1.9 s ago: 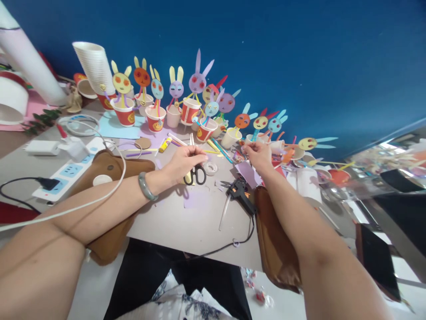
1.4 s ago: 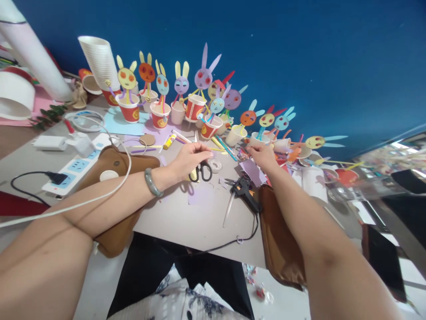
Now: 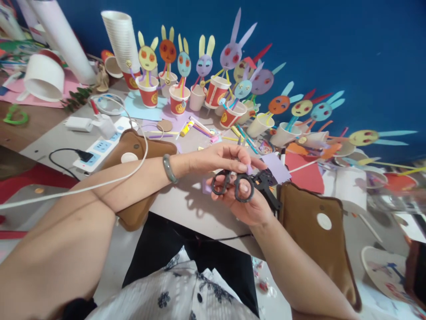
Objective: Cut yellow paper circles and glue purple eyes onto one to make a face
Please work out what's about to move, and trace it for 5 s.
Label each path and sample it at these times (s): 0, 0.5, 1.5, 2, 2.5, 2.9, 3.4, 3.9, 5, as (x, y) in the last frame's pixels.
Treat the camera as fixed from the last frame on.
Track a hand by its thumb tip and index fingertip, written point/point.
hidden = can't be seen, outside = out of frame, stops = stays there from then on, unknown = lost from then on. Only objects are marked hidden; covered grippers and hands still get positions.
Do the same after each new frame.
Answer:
black-handled scissors: (234, 176) (267, 158) (251, 165) (247, 166) stops
small purple paper piece: (250, 169) (247, 145) (242, 144) (243, 146) (245, 153) (241, 147) (243, 148) stops
left hand: (259, 174)/(244, 168) (242, 144)/(238, 145) (244, 145)/(238, 139) (247, 146)/(236, 144) (249, 153)/(237, 151) (248, 146)/(237, 146) stops
right hand: (240, 180)/(218, 181) (255, 168)/(250, 170) (232, 177)/(239, 178) (235, 178)/(235, 179) (235, 182)/(233, 182) (237, 185)/(232, 182) (235, 185)/(233, 184) (233, 183)/(234, 185) (235, 184)/(237, 186)

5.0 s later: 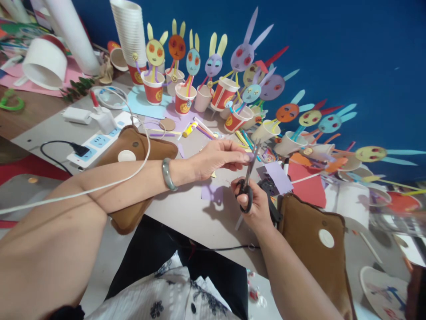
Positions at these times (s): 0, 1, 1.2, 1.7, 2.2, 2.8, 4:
left hand: (255, 157)/(241, 156) (252, 156)/(240, 155) (251, 155)/(240, 154) (256, 153)/(242, 157) (252, 157)/(240, 157) (252, 156)/(240, 155) (247, 153)/(238, 153)

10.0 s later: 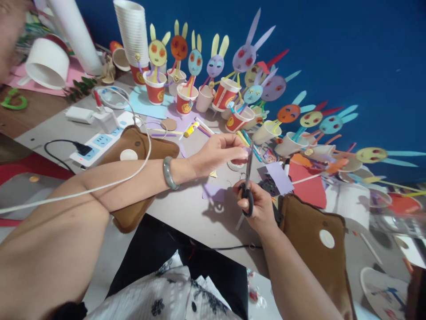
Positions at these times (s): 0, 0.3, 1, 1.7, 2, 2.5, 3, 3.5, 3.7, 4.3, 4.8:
left hand: (251, 154)/(241, 154) (250, 152)/(241, 153) (252, 153)/(242, 154) (251, 155)/(242, 154) (251, 154)/(241, 153) (249, 154)/(240, 153) (247, 152)/(242, 152) (254, 134)/(243, 151) (261, 150)/(245, 154) (249, 152)/(242, 152) (247, 151)/(242, 151)

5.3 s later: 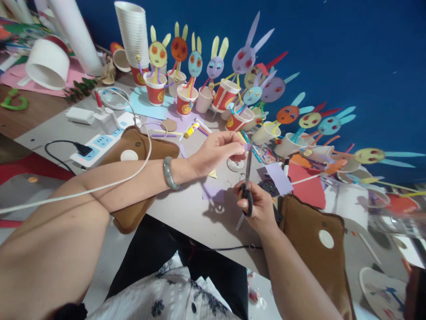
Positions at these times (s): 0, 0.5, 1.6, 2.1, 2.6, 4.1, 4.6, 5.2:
left hand: (246, 148)/(240, 149) (256, 151)/(244, 152) (247, 153)/(241, 154) (247, 152)/(240, 153) (246, 150)/(240, 152) (249, 153)/(241, 153) (247, 150)/(240, 152) (256, 149)/(243, 151)

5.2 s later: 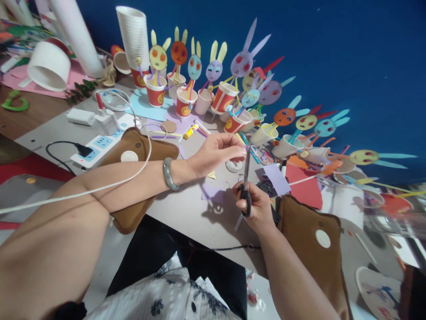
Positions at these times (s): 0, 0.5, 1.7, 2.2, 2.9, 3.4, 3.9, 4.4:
black-handled scissors: (246, 178) (247, 178) (247, 179) (246, 179) (246, 178) (245, 178) (246, 177) (266, 171)
small purple paper piece: (246, 150) (247, 152) (246, 153) (246, 152) (245, 150) (244, 149) (244, 148) (243, 170)
left hand: (254, 151)/(241, 152) (249, 154)/(239, 155) (245, 154)/(237, 154) (245, 152)/(239, 153) (245, 149)/(240, 151) (244, 148)/(238, 148) (243, 147)/(238, 149) (242, 168)/(241, 172)
right hand: (235, 201)/(241, 200) (236, 201)/(241, 200) (237, 203)/(242, 202) (236, 202)/(242, 202) (236, 202)/(242, 202) (235, 202)/(241, 201) (234, 200)/(242, 201) (248, 180)/(244, 183)

